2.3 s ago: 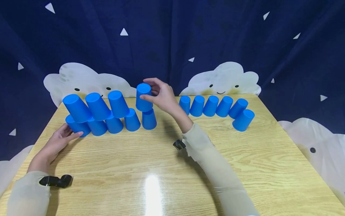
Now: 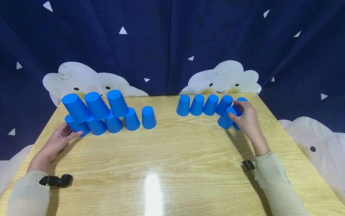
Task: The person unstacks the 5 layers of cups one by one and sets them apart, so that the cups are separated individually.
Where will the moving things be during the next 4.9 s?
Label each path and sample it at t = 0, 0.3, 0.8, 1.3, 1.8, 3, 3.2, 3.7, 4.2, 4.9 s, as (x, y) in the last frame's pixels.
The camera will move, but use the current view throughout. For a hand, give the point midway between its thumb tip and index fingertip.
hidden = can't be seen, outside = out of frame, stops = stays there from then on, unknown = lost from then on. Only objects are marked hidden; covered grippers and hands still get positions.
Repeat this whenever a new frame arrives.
blue plastic cup: (118, 104) (118, 104) (118, 104) (118, 104) (117, 104) (137, 91) (151, 92) (182, 96) (207, 111) (213, 117)
right hand: (233, 107) (221, 101) (175, 95) (135, 90) (114, 93) (135, 83) (149, 84) (184, 89) (209, 102) (215, 109)

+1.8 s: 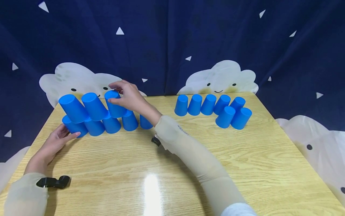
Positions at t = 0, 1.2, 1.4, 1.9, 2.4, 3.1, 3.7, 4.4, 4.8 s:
blue plastic cup: (115, 104) (135, 92) (148, 92) (180, 96) (204, 110) (210, 116) (207, 119) stops
right hand: (111, 93) (133, 83) (146, 84) (181, 89) (206, 102) (212, 109) (211, 105) (153, 98) (115, 95)

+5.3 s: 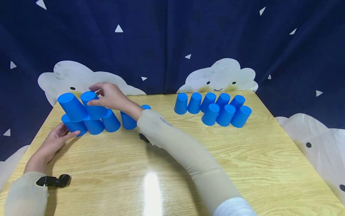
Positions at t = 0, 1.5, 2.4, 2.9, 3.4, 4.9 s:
blue plastic cup: (94, 105) (128, 97) (179, 107) (191, 115) (195, 115) (193, 117)
right hand: (91, 95) (128, 89) (181, 102) (192, 108) (197, 109) (117, 99)

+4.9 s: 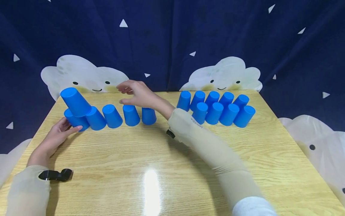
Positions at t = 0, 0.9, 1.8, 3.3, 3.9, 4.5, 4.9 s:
blue plastic cup: (76, 102) (76, 103) (78, 98) (171, 106) (183, 114) stops
right hand: (120, 95) (67, 90) (73, 86) (175, 98) (184, 106) (186, 107) (184, 103)

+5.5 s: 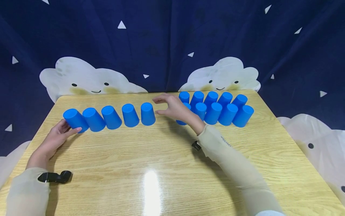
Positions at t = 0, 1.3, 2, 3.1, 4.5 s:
blue plastic cup: (148, 114) (151, 114) (186, 120) (243, 126) (251, 129)
right hand: (156, 106) (153, 107) (191, 114) (251, 120) (259, 115)

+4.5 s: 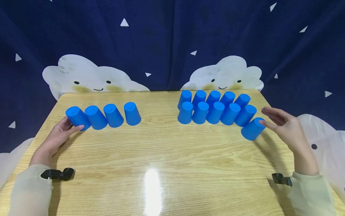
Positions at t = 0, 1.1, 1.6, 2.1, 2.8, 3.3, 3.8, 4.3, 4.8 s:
blue plastic cup: (132, 113) (132, 113) (132, 113) (132, 114) (132, 114) (136, 116) (145, 120) (165, 121) (181, 127)
right hand: (262, 115) (170, 99) (140, 100) (131, 105) (130, 107) (135, 108) (146, 113) (167, 115) (184, 121)

